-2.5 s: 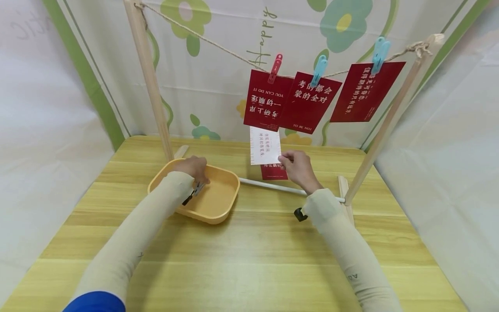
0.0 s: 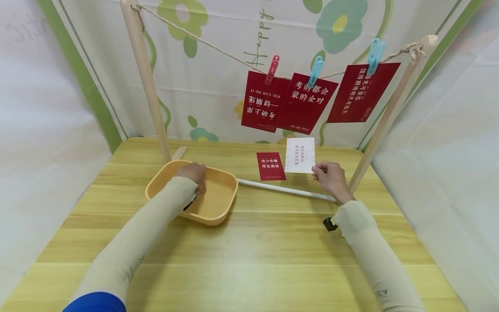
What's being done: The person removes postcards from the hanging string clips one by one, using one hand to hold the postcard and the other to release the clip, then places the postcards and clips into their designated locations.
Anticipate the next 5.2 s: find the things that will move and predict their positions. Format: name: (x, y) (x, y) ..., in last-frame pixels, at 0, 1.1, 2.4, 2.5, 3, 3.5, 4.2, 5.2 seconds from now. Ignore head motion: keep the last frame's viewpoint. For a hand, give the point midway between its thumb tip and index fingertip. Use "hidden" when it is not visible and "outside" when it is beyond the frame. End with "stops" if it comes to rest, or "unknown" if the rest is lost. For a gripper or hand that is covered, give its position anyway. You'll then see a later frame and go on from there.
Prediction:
white postcard: (300, 155) (307, 168) (302, 178) stops
left hand: (197, 187) (200, 176) (206, 148) (206, 145) (207, 136) (215, 119) (228, 97) (261, 62)
right hand: (314, 169) (320, 178) (307, 167) (304, 165) (293, 157) (285, 150) (277, 136) (275, 134)

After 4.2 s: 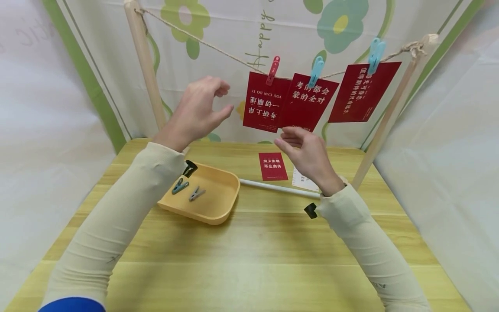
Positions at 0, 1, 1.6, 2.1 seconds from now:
left hand: (229, 98) (262, 63) (279, 56) (279, 62)

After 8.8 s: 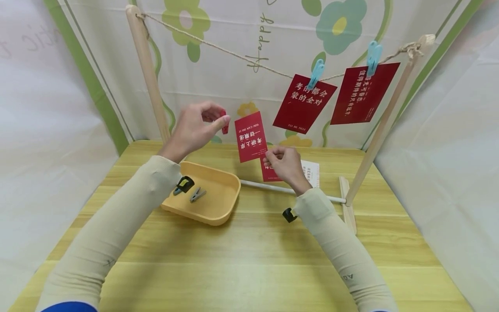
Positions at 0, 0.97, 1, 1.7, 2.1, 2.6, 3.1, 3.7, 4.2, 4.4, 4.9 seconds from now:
red "YOU CAN DO IT" postcard: (251, 137) (250, 140) (251, 141) (250, 144) (250, 145) (249, 147) (249, 151) (246, 156) (243, 159) (243, 160) (236, 166)
red clothespin: (225, 123) (214, 172) (214, 172) (214, 186) (216, 192) (216, 197) (215, 200) stops
left hand: (227, 117) (218, 165) (218, 167) (214, 181) (218, 186) (219, 190) (218, 190) (216, 194) (218, 194) (218, 192) (219, 181)
right hand: (265, 155) (265, 156) (265, 156) (263, 157) (263, 159) (262, 160) (260, 163) (255, 166) (255, 171) stops

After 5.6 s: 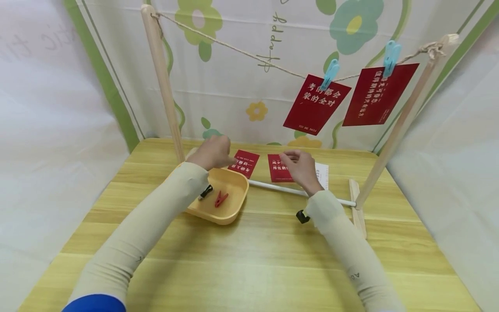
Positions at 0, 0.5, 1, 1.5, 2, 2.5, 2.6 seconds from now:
left hand: (229, 161) (234, 151) (242, 140) (259, 114) (286, 82) (307, 69) (310, 68)
right hand: (281, 153) (297, 141) (309, 136) (314, 136) (316, 140) (318, 142) (319, 142)

